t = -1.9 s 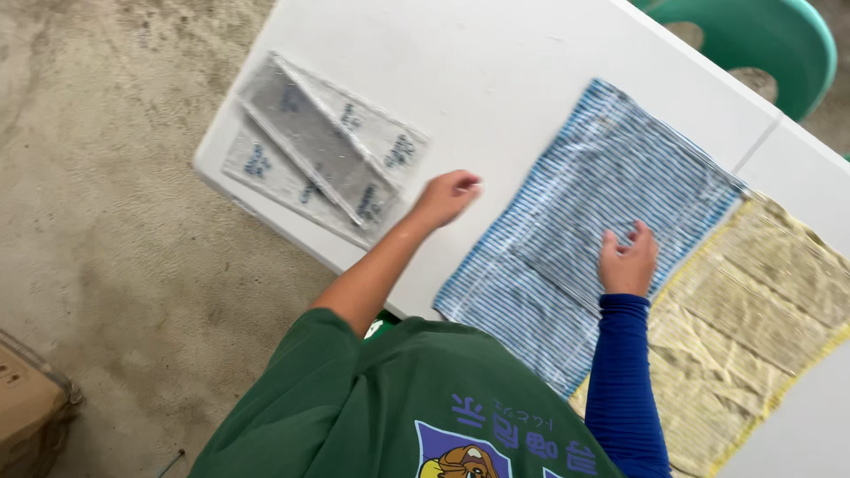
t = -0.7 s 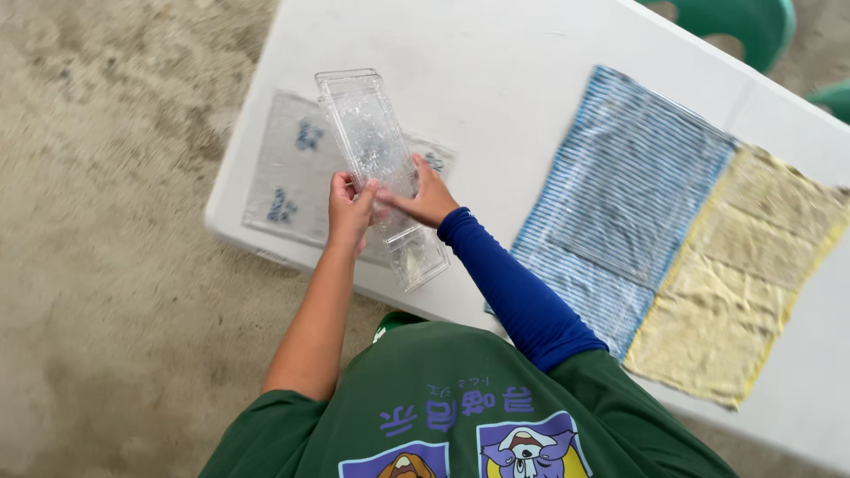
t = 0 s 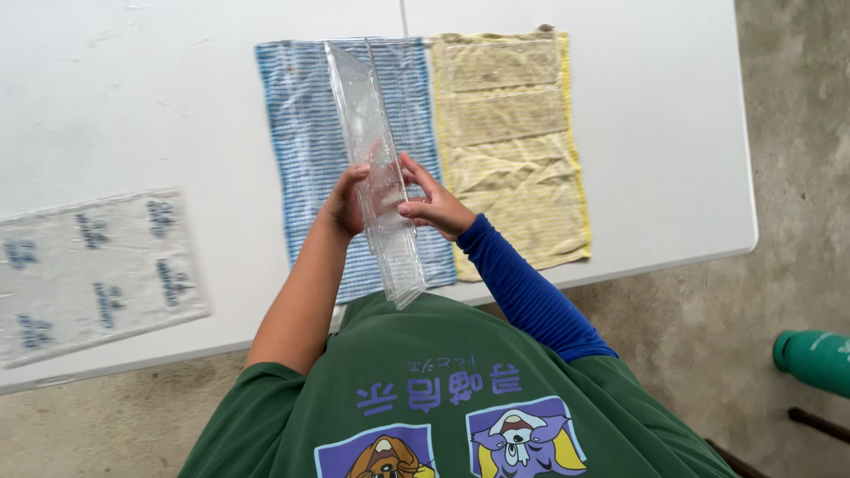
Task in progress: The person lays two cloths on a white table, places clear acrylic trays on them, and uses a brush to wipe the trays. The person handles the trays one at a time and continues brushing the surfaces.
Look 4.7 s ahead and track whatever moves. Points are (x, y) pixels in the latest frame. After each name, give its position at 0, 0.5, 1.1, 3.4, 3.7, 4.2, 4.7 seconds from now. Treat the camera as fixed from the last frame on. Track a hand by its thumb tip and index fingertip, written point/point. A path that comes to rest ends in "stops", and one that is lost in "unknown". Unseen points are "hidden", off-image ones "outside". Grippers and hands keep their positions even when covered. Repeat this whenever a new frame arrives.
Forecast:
long clear acrylic tray: (376, 175) (505, 172) (522, 174) (666, 191) (672, 187) (642, 196) (458, 216)
small clear acrylic panel: hidden (547, 147) (535, 192) (561, 223) stops
left hand: (366, 170)/(389, 142) (477, 176)/(500, 140) (486, 196)/(511, 148) (605, 204)/(609, 204) (620, 186)/(621, 199) (592, 200)/(601, 206) (454, 258)/(468, 192)
right hand: (403, 209)/(405, 156) (570, 205)/(544, 164) (588, 217)/(574, 197) (735, 136)/(727, 137) (745, 144)/(734, 147) (727, 157)/(716, 155) (570, 266)/(566, 260)

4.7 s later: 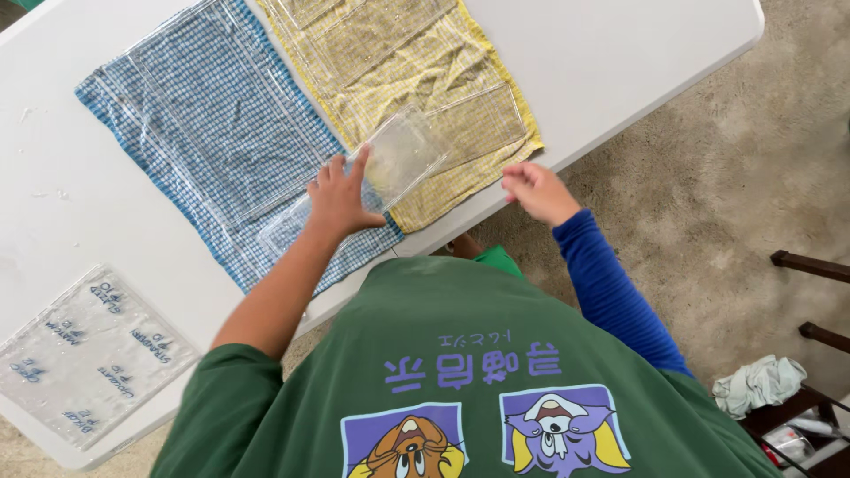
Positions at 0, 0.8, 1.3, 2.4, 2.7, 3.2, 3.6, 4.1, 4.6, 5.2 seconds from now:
left hand: (381, 224)/(364, 148) (508, 155)/(503, 77) (741, 60)/outside outside outside outside outside outside outside outside
right hand: (507, 180)/(505, 172) (692, 188)/(692, 170) outside outside outside outside outside outside outside outside

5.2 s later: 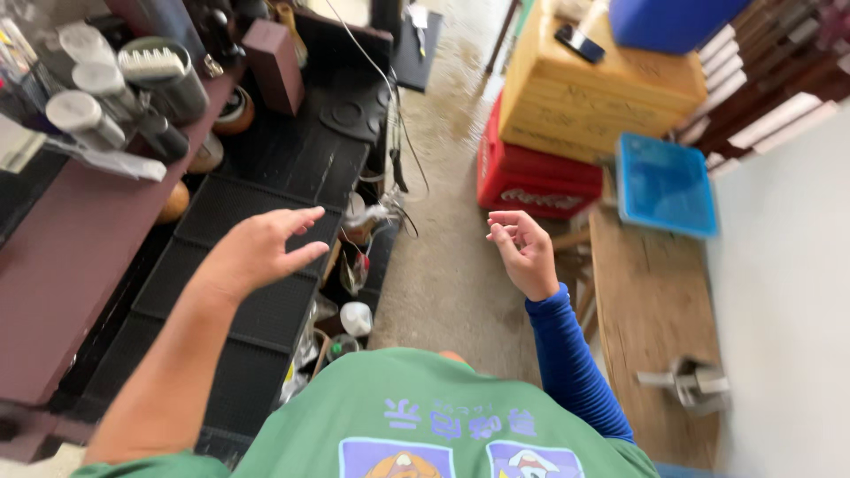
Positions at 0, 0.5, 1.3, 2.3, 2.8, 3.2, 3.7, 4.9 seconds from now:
paintbrush with black and yellow handle: (420, 32) (420, 32) (388, 101) outside hidden hidden hidden hidden
left hand: (321, 246)/(315, 207) (339, 179)/(318, 162) (357, 404)/(324, 413) outside unknown
right hand: (496, 226)/(494, 218) (435, 44)/(437, 48) (385, 112)/(384, 107) outside unknown

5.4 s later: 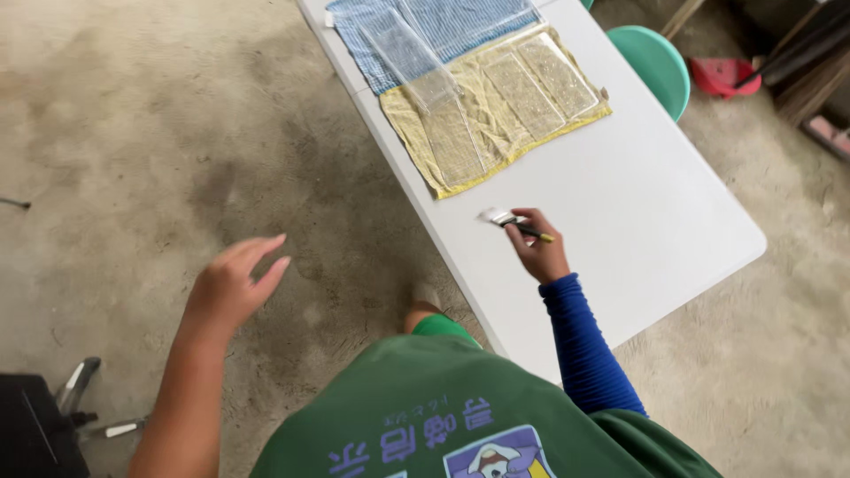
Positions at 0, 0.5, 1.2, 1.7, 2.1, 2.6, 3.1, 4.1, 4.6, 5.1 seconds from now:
long clear acrylic tray: (405, 58) (405, 58) (412, 65) (393, 45) (384, 31) stops
small clear acrylic panel: (452, 137) (452, 137) (452, 137) (452, 137) (452, 137) (449, 134) (455, 114) (447, 129) stops
paintbrush with black and yellow handle: (515, 224) (505, 126) (470, 137) (483, 185) (491, 180) (476, 207) (486, 202) (481, 148) (471, 156) (469, 87)
left hand: (284, 262)/(280, 239) (369, 70)/(378, 51) (394, 82)/(444, 60) (377, 56)/(429, 43) (405, 89)/(451, 75) (417, 118)/(470, 116) (442, 92)/(443, 88) (417, 126)/(463, 110) (417, 127)/(463, 112) (414, 102)/(452, 74)
right hand: (509, 228)/(514, 216) (501, 123)/(506, 121) (467, 133)/(474, 137) (483, 179)/(488, 184) (491, 174)/(496, 180) (482, 203)/(483, 209) (491, 198)/(492, 204) (475, 146)/(476, 148) (470, 152)/(469, 156) (464, 86)/(469, 83)

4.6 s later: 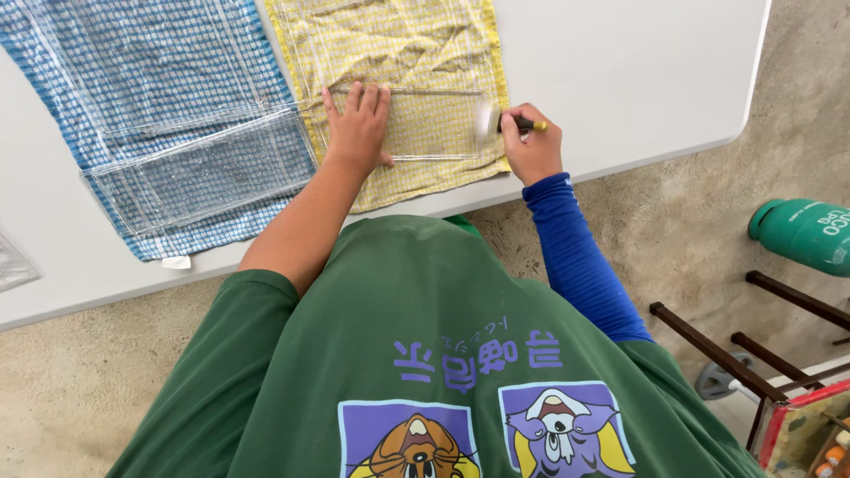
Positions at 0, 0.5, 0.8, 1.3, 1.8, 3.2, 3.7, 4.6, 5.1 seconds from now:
small clear acrylic panel: (409, 125) (409, 125) (409, 125) (409, 125) (409, 125) (410, 125) (406, 139) (401, 41) (403, 52)
paintbrush with black and yellow handle: (510, 122) (410, 92) (351, 101) (428, 87) (370, 101) (541, 138) (563, 112) (568, 113) (509, 112)
left hand: (390, 164)/(385, 85) (358, 163)/(319, 84) (356, 162)/(328, 99) (354, 159)/(334, 117) (335, 157)/(318, 79) (372, 169)/(387, 83) (384, 157)/(376, 101) (393, 115)/(385, 83) (268, 203)/(239, 122)
right hand: (506, 122)/(504, 123) (405, 99)/(402, 89) (354, 114)/(343, 102) (435, 94)/(429, 87) (363, 104)/(366, 98) (535, 138)/(533, 128) (557, 112)/(555, 103) (567, 114)/(566, 104) (506, 113)/(506, 102)

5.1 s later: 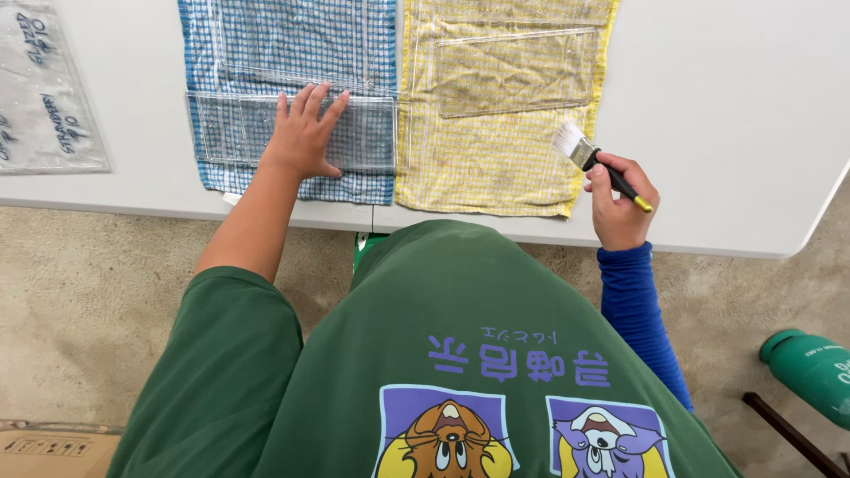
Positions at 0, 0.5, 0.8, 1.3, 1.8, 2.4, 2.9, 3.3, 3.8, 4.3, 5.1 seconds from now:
small clear acrylic panel: (319, 134) (399, 138) (495, 162) (492, 163) (492, 163) (542, 197) (530, 190) (462, 170) stops
paintbrush with black and yellow handle: (602, 167) (620, 184) (655, 218) (576, 175) (606, 200) (678, 218) (695, 225) (599, 192) (555, 155) (567, 164) (572, 173)
left hand: (339, 176)/(346, 95) (407, 184)/(424, 104) (496, 204)/(532, 132) (486, 205)/(516, 135) (497, 204)/(526, 130) (534, 236)/(561, 161) (530, 233)/(566, 166) (466, 211)/(508, 150) (459, 211)/(501, 151) (457, 211)/(500, 151) (450, 209)/(483, 148)
right hand: (599, 167)/(601, 157) (615, 183)/(618, 173) (655, 213)/(655, 204) (578, 167)/(579, 176) (608, 191)/(603, 197) (684, 217)/(675, 209) (691, 224)/(696, 214) (591, 191)/(594, 187) (561, 159)/(563, 161) (554, 161)/(557, 162) (568, 170)/(573, 168)

